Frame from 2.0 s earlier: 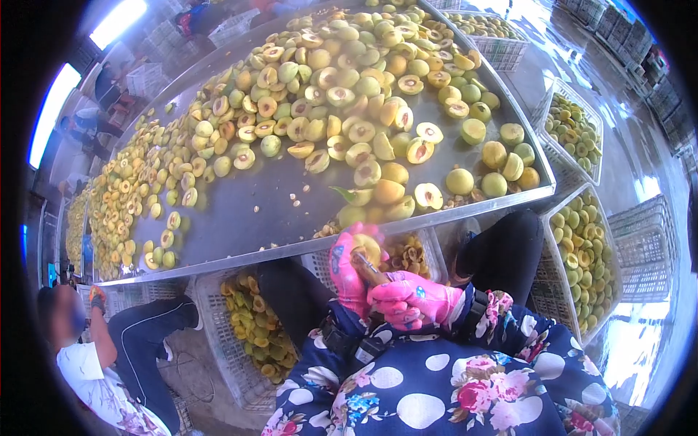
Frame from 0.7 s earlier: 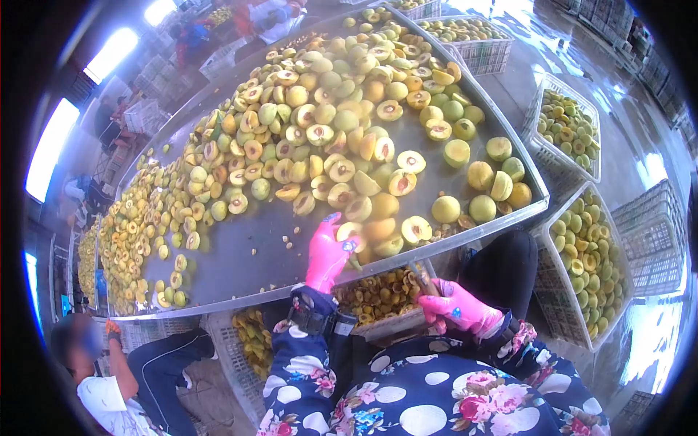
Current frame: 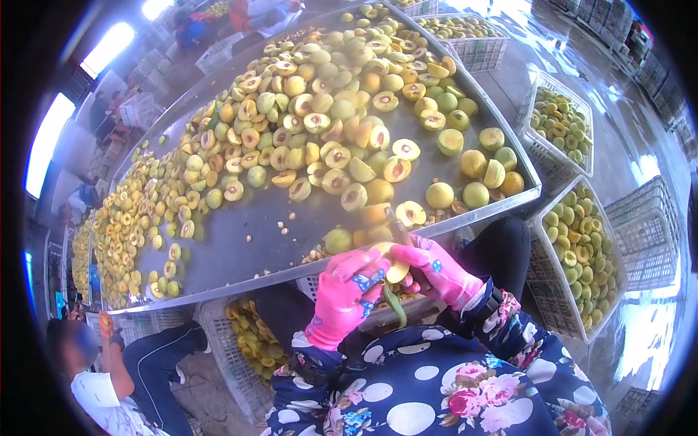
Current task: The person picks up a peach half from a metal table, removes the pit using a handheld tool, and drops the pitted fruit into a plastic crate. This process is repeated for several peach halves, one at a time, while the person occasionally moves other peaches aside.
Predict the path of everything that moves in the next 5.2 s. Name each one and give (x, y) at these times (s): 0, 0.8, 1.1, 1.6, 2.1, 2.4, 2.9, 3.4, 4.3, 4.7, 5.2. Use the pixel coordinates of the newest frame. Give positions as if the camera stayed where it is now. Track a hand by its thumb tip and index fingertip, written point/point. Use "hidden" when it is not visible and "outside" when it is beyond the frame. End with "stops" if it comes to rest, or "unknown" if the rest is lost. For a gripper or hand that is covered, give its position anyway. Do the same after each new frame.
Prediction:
wooden-handled pitting tool: (400, 233) (394, 265) (371, 262) (384, 294) (380, 287) (382, 286) (379, 293) (381, 299) (405, 284) (381, 283) (371, 286)
yellow peach half: (393, 263) (392, 297) (373, 296) (354, 277) (358, 279) (367, 281) (364, 279) (373, 282) hidden hidden hidden
green peach leaf: (395, 305) (332, 245) (316, 229) stops
green-skinned peach half: (338, 241) (338, 241) (338, 241) (338, 241) (338, 241) (338, 241) (338, 241) (338, 241) (339, 235) (322, 258) (350, 276)
left hand: (378, 287)/(388, 263) (340, 272)/(349, 276) (369, 278)/(374, 263) (326, 261)/(351, 247) (333, 266)/(356, 250) (351, 266)/(354, 250) (362, 261)/(365, 257) (369, 263)/(376, 257) (348, 235)/(339, 225) (289, 242)/(325, 230) (329, 258)/(346, 247)
right hand: (397, 249)/(387, 252) (393, 295)/(388, 282) (373, 284)/(368, 266) (390, 316)/(391, 311) (386, 312)/(388, 305) (387, 308)/(392, 299) (383, 313)/(388, 301) (388, 312)/(392, 329) (406, 299)/(411, 303) (385, 306)/(383, 303) (375, 307)/(380, 293)

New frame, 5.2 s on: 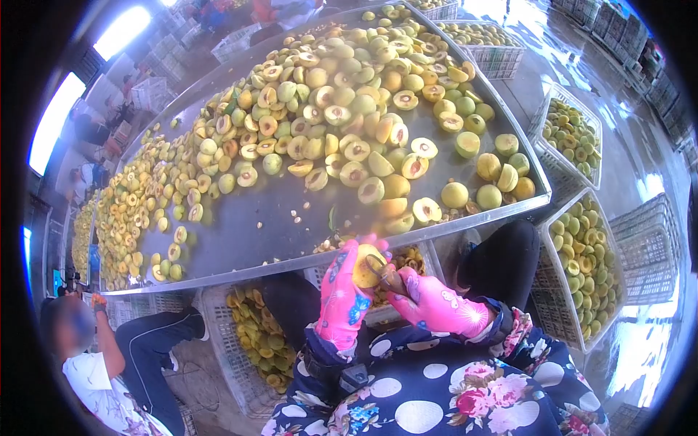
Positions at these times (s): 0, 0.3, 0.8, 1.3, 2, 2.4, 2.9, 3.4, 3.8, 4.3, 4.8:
wooden-handled pitting tool: (388, 277) (387, 283) (382, 286) (405, 284) (419, 248) (397, 257) (395, 260) (392, 271) (389, 275) (398, 291) (416, 268)
yellow-green peach half: (371, 190) (371, 190) (371, 190) (371, 190) (359, 212) (367, 247) (380, 250) (382, 258) (376, 255) hidden hidden
yellow peach half: (353, 173) (353, 173) (353, 173) (353, 173) (353, 173) (353, 173) (353, 173) (353, 173) (353, 173) (353, 173) (360, 187)
left hand: (348, 247)/(365, 237) (363, 250)/(375, 246) (355, 249)/(372, 244) (284, 239)/(274, 235) (360, 206)/(362, 191) (344, 229)/(369, 222) (358, 232)/(377, 226) (375, 238)/(387, 239) (351, 237)/(369, 232) (290, 222)/(280, 212) (365, 181)/(360, 174)
right hand: (391, 298)/(396, 284) (390, 303)/(397, 293) (391, 299)/(391, 319) (409, 298)/(417, 295) (418, 266)/(416, 266) (399, 278)/(402, 275) (396, 280)/(396, 271) (397, 291)/(400, 289) (401, 290)/(400, 307) (402, 304)/(412, 299) (416, 285)/(416, 280)

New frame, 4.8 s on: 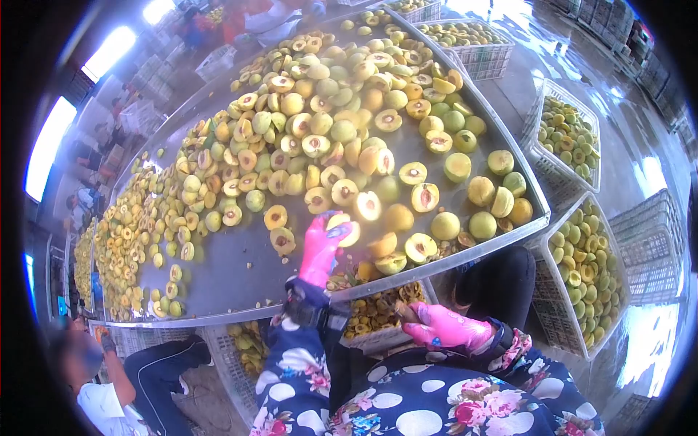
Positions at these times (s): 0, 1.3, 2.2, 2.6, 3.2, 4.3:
wooden-handled pitting tool: (406, 312) (383, 310) (385, 318) (383, 318) (371, 310) (381, 317)
yellow peach half: (342, 229) (368, 302) (268, 330) hidden hidden hidden
yellow peach half: (282, 241) (282, 241) (282, 241) (282, 241) (298, 286) (314, 359)
left hand: (348, 224)/(342, 214) (353, 281)/(370, 277) (252, 318)/(259, 307) (271, 246)/(257, 234) (317, 275)/(313, 254) (324, 304)/(347, 279)
right hand: (405, 330)/(406, 322) (389, 330)/(386, 311) (392, 334)/(393, 343) (386, 333)/(397, 337) (372, 328)/(367, 323) (382, 336)/(386, 336)

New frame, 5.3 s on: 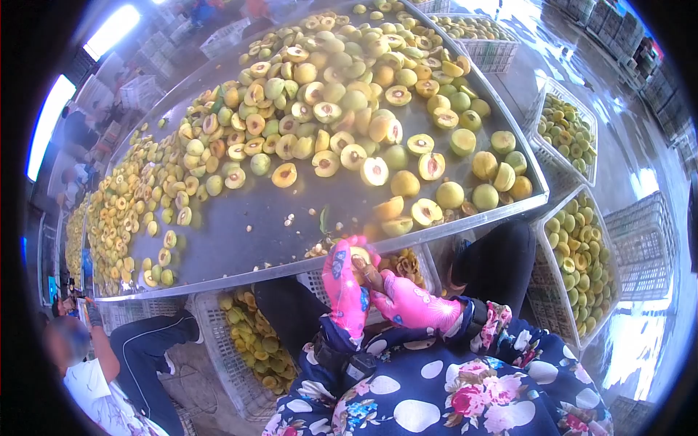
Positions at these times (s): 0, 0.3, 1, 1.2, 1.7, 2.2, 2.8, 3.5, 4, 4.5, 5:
wooden-handled pitting tool: (370, 275) (364, 273) (354, 270) (353, 269) (347, 269) (386, 247) (392, 253) (374, 285) (368, 286) (362, 286) (363, 293)
yellow peach half: (359, 261) (355, 257) (345, 256) (343, 254) (339, 255) (338, 270) (345, 272) (347, 285) stops
left hand: (341, 245)/(352, 241) (339, 242)/(348, 239) (325, 243)/(336, 238) (325, 243)/(334, 237) (319, 243)/(328, 236) (308, 246)/(341, 237) (330, 252)/(357, 249) (320, 265)/(349, 253) (329, 258)/(352, 257) (329, 259)/(338, 252) (337, 263)/(345, 260)
right hand: (373, 297)/(380, 291) (367, 297)/(377, 285) (363, 292)/(367, 276) (356, 291)/(360, 276) (354, 286)/(352, 278) (372, 267)/(378, 251) (381, 271)/(379, 262) (383, 307)/(391, 291) (379, 308)/(389, 296) (368, 305)/(375, 293) (367, 313)/(377, 311)

